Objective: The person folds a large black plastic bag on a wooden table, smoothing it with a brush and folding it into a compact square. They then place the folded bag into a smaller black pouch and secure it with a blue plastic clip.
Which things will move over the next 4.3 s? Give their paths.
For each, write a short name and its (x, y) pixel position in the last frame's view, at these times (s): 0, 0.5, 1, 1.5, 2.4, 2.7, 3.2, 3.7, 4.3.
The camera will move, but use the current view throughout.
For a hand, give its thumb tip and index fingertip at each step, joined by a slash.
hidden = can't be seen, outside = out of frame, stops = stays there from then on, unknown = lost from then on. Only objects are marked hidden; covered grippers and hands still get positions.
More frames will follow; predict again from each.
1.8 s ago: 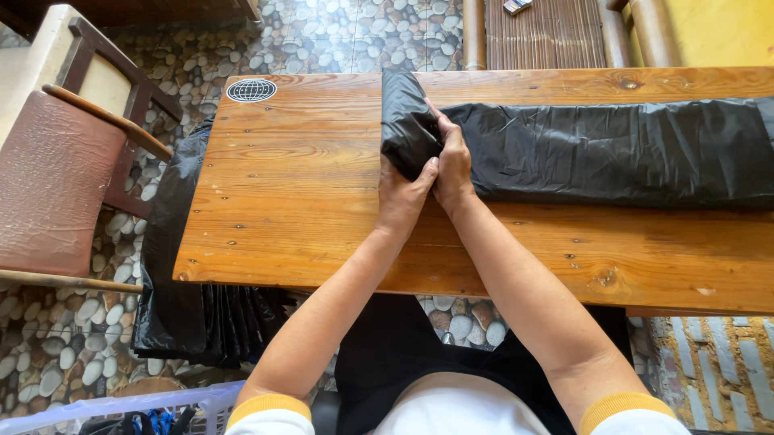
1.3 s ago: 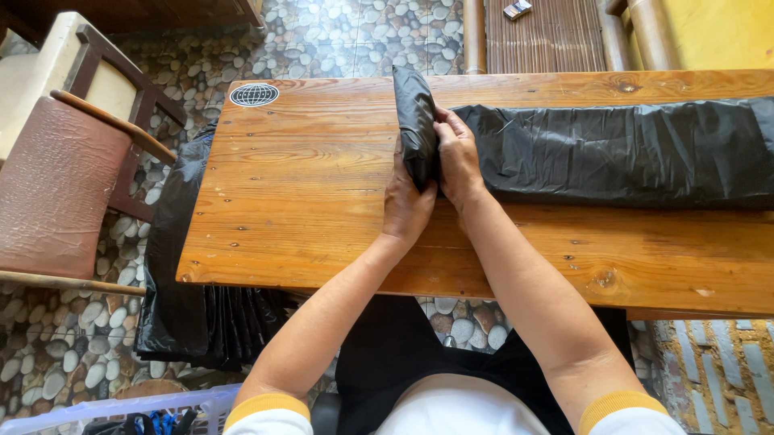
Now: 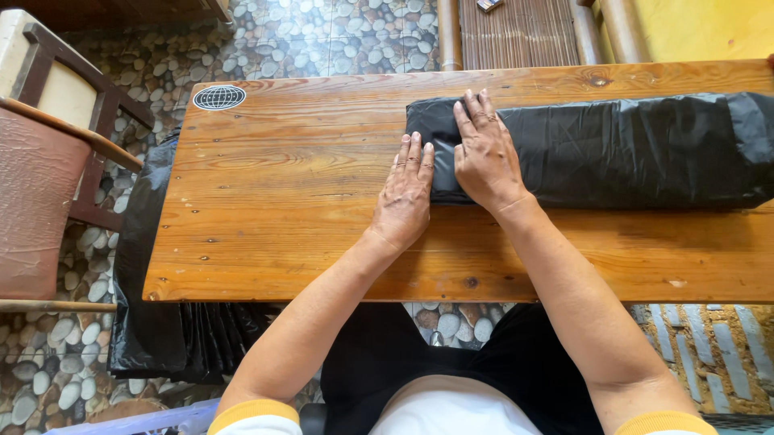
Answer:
large black plastic bag: (590, 152) (595, 154) (590, 153) (589, 152) (580, 155) (572, 158) (576, 160) (584, 156) (589, 157)
left hand: (418, 191)/(428, 146) (460, 141)/(454, 112) (477, 151)/(455, 119) (475, 152)/(458, 119) (474, 152)/(459, 117) (473, 152)/(457, 118) (474, 153)/(459, 119) (474, 153)/(457, 119) (438, 153)/(407, 141)
right hand: (464, 144)/(456, 103) (453, 140)/(456, 111) (514, 157)/(513, 126) (527, 150)/(530, 120) (633, 138)/(655, 104) (629, 142)/(641, 114) (617, 146)/(635, 118) (480, 178)/(473, 150) (480, 179)/(472, 151)

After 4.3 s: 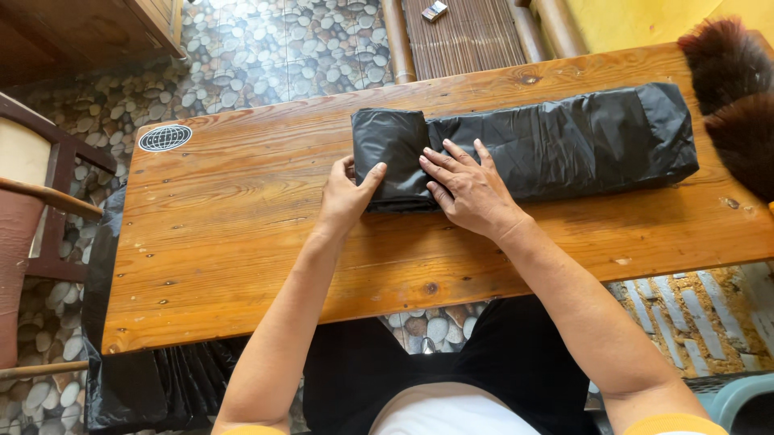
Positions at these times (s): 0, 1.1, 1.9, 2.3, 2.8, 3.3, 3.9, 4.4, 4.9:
large black plastic bag: (527, 152) (547, 140) (554, 142) (549, 143) (519, 149) (515, 150) (511, 148) (511, 142) (499, 148)
left hand: (386, 167)/(358, 158) (463, 192)/(448, 132) (463, 202)/(459, 128) (450, 202)/(419, 130) (377, 163)/(364, 172) (397, 171)/(403, 149) (401, 172)/(402, 153) stops
right hand: (430, 186)/(418, 160) (472, 184)/(466, 160) (499, 141)/(491, 121) (460, 157)/(451, 123) (385, 190)/(397, 153) (458, 165)/(462, 142) (647, 155)/(677, 176) (595, 137)/(608, 145) (588, 146)/(610, 140)

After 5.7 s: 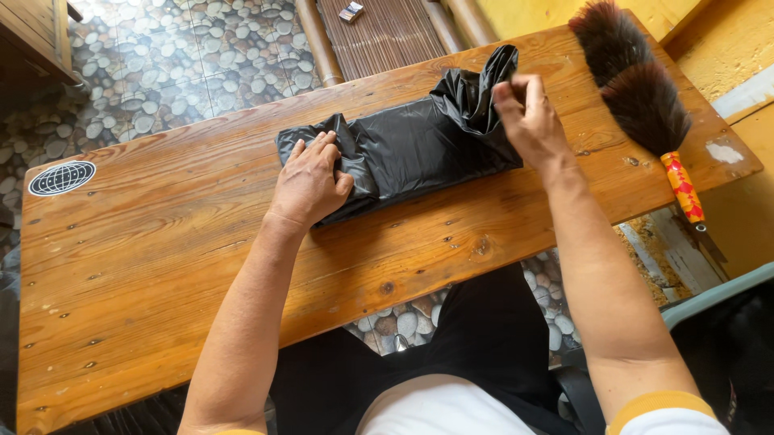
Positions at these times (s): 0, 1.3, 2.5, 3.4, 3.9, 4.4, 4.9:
large black plastic bag: (405, 147) (394, 153) (397, 149) (399, 151) (398, 149) (386, 148) (382, 147)
left hand: (341, 177)/(335, 166) (354, 180)/(351, 143) (406, 182)/(430, 154) (407, 178)/(441, 149) (407, 179)/(438, 149) (413, 164)/(425, 138) (410, 153)/(417, 141)
right hand: (502, 92)/(509, 83) (448, 147)/(431, 119) (449, 148)/(431, 118) (462, 129)/(457, 92) (467, 144)/(504, 130) (447, 142)/(477, 103) (423, 174)/(450, 113)

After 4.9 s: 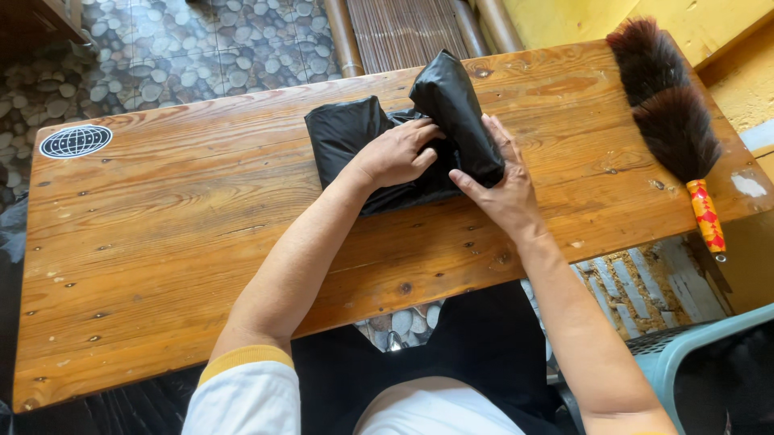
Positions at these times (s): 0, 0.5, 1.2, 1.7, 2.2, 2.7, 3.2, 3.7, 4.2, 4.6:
large black plastic bag: (411, 143) (393, 140) (386, 144) (386, 144) (387, 143) (407, 143) (428, 145) (452, 137) (403, 137) (403, 143)
left hand: (437, 152)/(445, 141) (429, 150)/(418, 143) (403, 182)/(413, 142) (403, 182)/(410, 148) (402, 182)/(410, 142) (408, 179)/(396, 160) (407, 179)/(397, 160) (407, 182)/(407, 158) (408, 184)/(400, 168) (401, 186)/(394, 126)
right hand: (452, 174)/(488, 116) (457, 180)/(463, 127) (459, 186)/(427, 146) (445, 200)/(425, 153) (429, 176)/(459, 123) (470, 145)/(485, 128) (537, 131)/(560, 104) (543, 115)/(552, 121) (465, 177)/(450, 124) (463, 176)/(438, 139)

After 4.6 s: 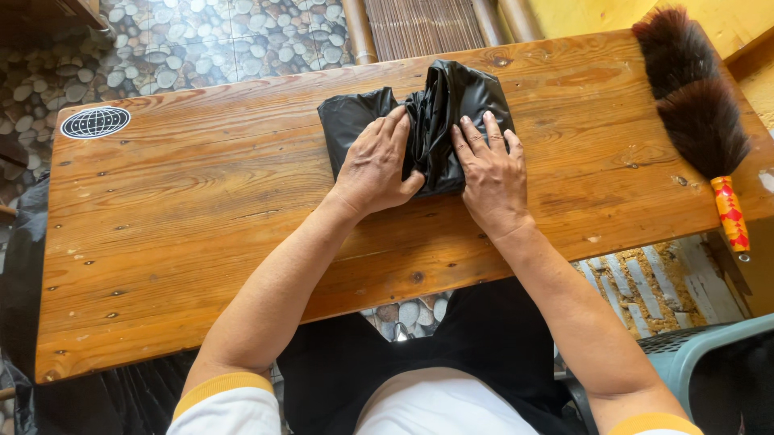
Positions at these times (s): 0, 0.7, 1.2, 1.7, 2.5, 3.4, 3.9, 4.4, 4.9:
large black plastic bag: (417, 133) (417, 134) (424, 130) (421, 117) (380, 123) (370, 133) (385, 103) (394, 122) (426, 133)
left hand: (414, 176)/(409, 115) (418, 171)/(433, 138) (422, 168)/(434, 133) (419, 168)/(424, 132) (330, 73)/(357, 85) (354, 102)/(331, 105) (351, 90)/(339, 90) (322, 121)/(330, 114) (364, 164)/(324, 114)
right hand: (477, 168)/(453, 129) (478, 181)/(470, 123) (499, 134)/(509, 142) (430, 137)/(473, 120) (423, 170)/(413, 130) (372, 205)/(359, 166) (412, 155)/(422, 134) (441, 144)/(443, 129) (466, 129)/(478, 153)

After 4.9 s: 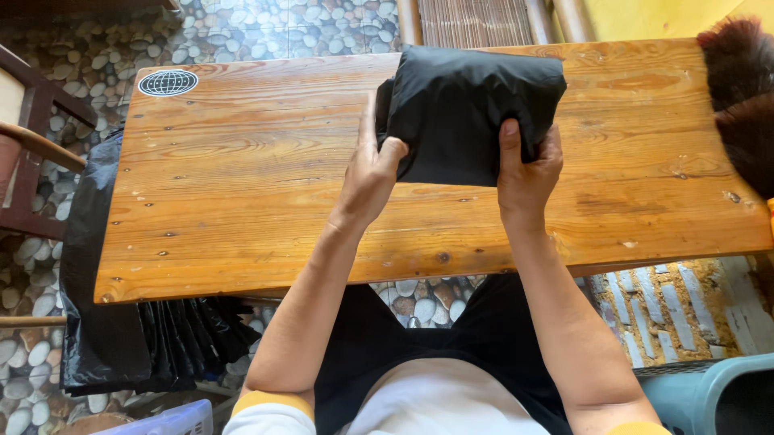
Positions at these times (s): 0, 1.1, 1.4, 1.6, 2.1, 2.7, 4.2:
large black plastic bag: (469, 114) (446, 104) (468, 103) (463, 137) (458, 157) (472, 172) (434, 177)
left hand: (405, 137)/(373, 88) (394, 113)/(388, 134) (421, 142)/(397, 121) (430, 155)/(370, 73) (448, 151)/(429, 142) (480, 151)/(453, 129) (405, 136)/(399, 135)
right hand: (509, 113)/(518, 139) (466, 145)/(467, 125) (473, 144)/(503, 109) (477, 168)/(488, 140) (470, 158)/(508, 137) (460, 176)/(484, 129) (438, 123)/(433, 91)

